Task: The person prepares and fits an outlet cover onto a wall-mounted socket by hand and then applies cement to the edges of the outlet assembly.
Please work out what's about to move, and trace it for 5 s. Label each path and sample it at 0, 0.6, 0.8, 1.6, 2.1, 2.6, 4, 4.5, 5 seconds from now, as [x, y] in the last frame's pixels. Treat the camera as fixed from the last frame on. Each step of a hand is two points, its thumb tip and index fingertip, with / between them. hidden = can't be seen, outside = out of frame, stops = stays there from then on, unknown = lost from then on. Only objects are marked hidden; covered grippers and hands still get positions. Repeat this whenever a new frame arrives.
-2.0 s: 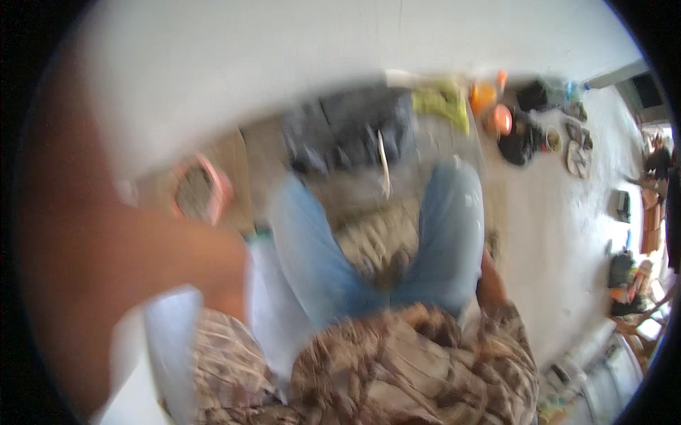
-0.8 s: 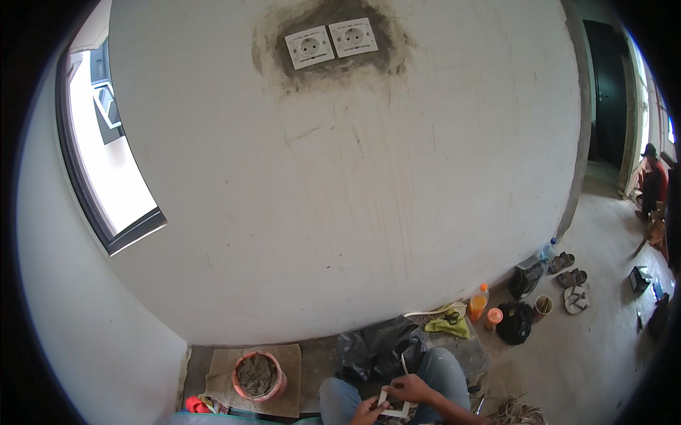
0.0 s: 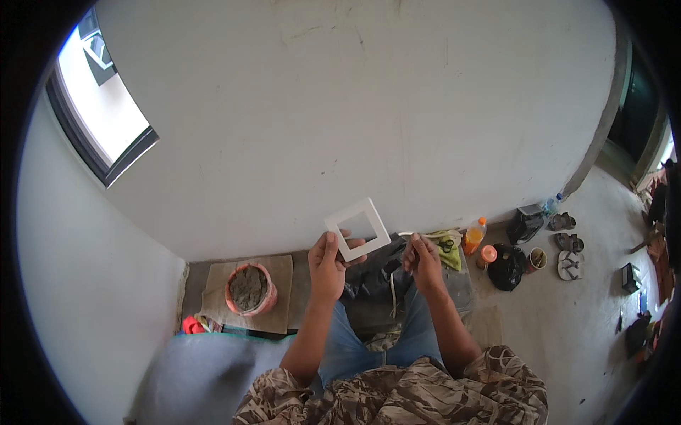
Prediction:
white square outlet cover frame: [358, 229] [368, 245] [367, 247] [372, 253] [374, 248] [375, 248] outside stops
left hand: [327, 234]/[345, 233] [332, 246]/[354, 239] [330, 249]/[354, 241] [378, 288]/[374, 252] [326, 255]/[322, 237] [342, 254]/[338, 228] outside outside outside
right hand: [415, 235]/[413, 251] [403, 241]/[395, 248] [401, 242]/[394, 250] [400, 258]/[395, 228] [402, 253]/[399, 223] [401, 255]/[399, 224] outside outside outside

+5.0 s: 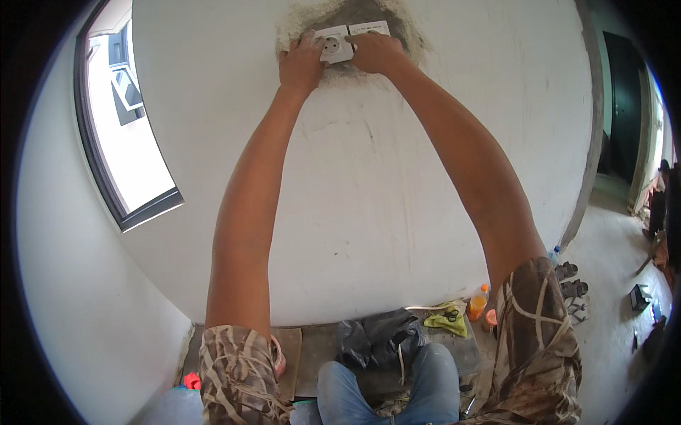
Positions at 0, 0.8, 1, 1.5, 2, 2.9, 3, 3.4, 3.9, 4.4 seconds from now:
left hand: [321, 61]/[321, 38] [320, 69]/[318, 37] [329, 106]/[326, 74] [335, 95]/[320, 61] [367, 293]/[359, 294] [354, 323]/[345, 313] [356, 326]/[347, 314] [360, 350]/[352, 345] [383, 370]/[385, 361] [358, 351]/[352, 349]
right hand: [359, 53]/[348, 35] [367, 72]/[347, 38] [380, 112]/[359, 81] [357, 94]/[349, 55] [411, 319]/[411, 309] [408, 376]/[403, 374] [409, 381]/[404, 380] [398, 384]/[389, 376] [399, 380]/[392, 373] [397, 375]/[390, 365]

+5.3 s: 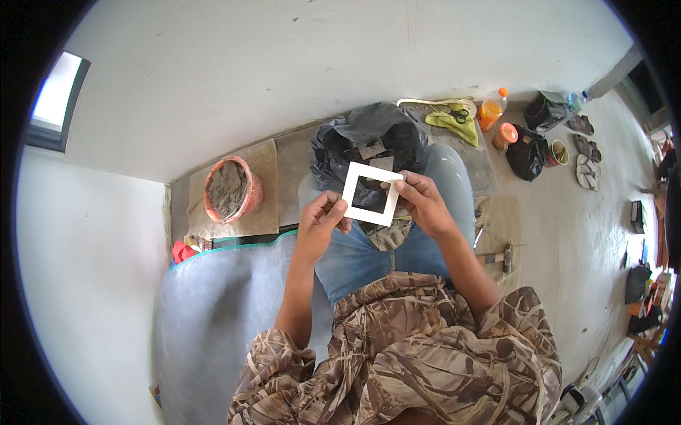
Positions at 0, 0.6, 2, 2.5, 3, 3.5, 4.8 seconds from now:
white square outlet cover frame: [371, 193] [363, 187] [461, 209] [467, 183] [449, 184] [428, 143] [376, 185]
left hand: [341, 200]/[347, 208] [344, 195]/[358, 207] [323, 206]/[317, 199] [322, 195]/[307, 184] [321, 198]/[305, 184] [354, 255]/[346, 230] [365, 201]/[357, 189]
right hand: [396, 182]/[384, 186] [383, 266]/[377, 244] [453, 214]/[462, 195] [458, 185]/[467, 170] [441, 196]/[451, 168] [467, 127]/[424, 106] [406, 168]/[394, 171]

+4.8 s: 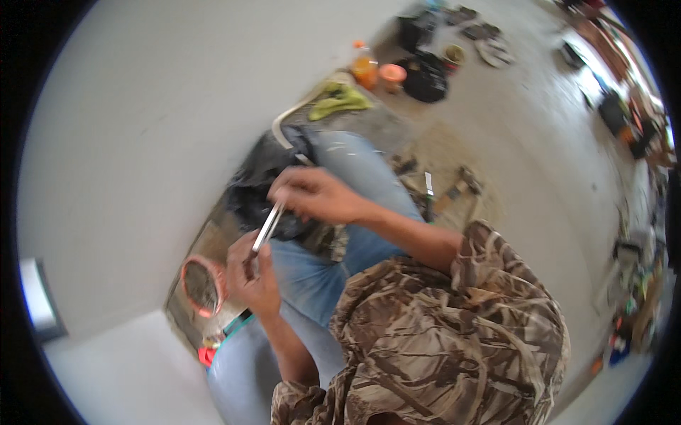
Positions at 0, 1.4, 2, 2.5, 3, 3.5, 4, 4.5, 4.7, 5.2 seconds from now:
white square outlet cover frame: [267, 227] [350, 256] [362, 276] [366, 280] stops
red utility knife: hidden [478, 244] [380, 271] [384, 267] [383, 265] [388, 250] [382, 273] [382, 266] [404, 232] [388, 259]
left hand: [267, 246]/[256, 240] [366, 257]/[351, 226] [372, 282]/[352, 247] [370, 286]/[357, 251] [369, 285]/[358, 253] [371, 289]/[358, 257] [370, 288]/[356, 257] [372, 291]/[361, 258] [372, 287]/[362, 259] [370, 284]/[362, 257]
right hand: [278, 197]/[278, 203] [479, 224]/[469, 234] [372, 284]/[363, 238] [374, 279]/[364, 245] [373, 274]/[367, 252] [378, 254]/[375, 232] [371, 283]/[362, 253] [372, 270]/[368, 253] [385, 237]/[386, 230] [379, 264]/[381, 261]

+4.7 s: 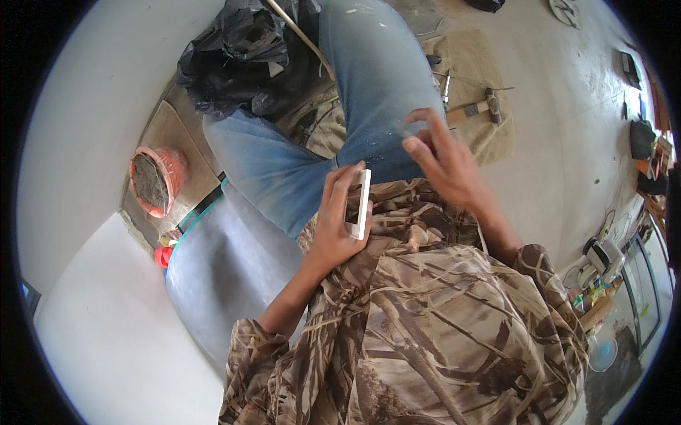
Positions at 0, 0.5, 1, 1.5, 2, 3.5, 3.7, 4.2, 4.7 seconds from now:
red utility knife: [431, 143] [401, 174] [400, 200] [401, 183] [398, 226] [402, 209] [404, 239] stops
right hand: [405, 142]/[405, 131] [387, 179]/[389, 173] [386, 199]/[382, 188] [388, 191]/[387, 181] [386, 233]/[380, 213] [392, 233]/[382, 222] [390, 243]/[386, 233] [392, 246]/[375, 225] [390, 253]/[378, 239]

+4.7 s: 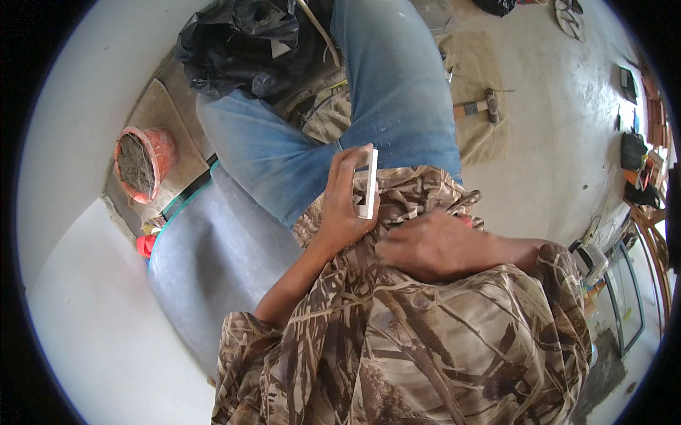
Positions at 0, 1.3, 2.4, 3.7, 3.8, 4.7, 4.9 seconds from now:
white square outlet cover frame: [368, 184] [363, 191] [338, 169] [349, 170] [347, 169] [362, 191] [361, 187]
red utility knife: [413, 234] [428, 124] [427, 115] [391, 175] [417, 130] [435, 123] [420, 161]
left hand: [373, 181]/[365, 146] [372, 190]/[366, 152] [357, 160]/[346, 114] [365, 200]/[360, 130] [365, 195]/[359, 127] [376, 198]/[368, 149] [374, 196]/[367, 146]
right hand: [395, 245]/[383, 229] [408, 108]/[411, 116] [409, 106]/[409, 104] [376, 177]/[364, 155] [395, 138]/[390, 122] [418, 99]/[419, 100] [404, 151]/[406, 147]

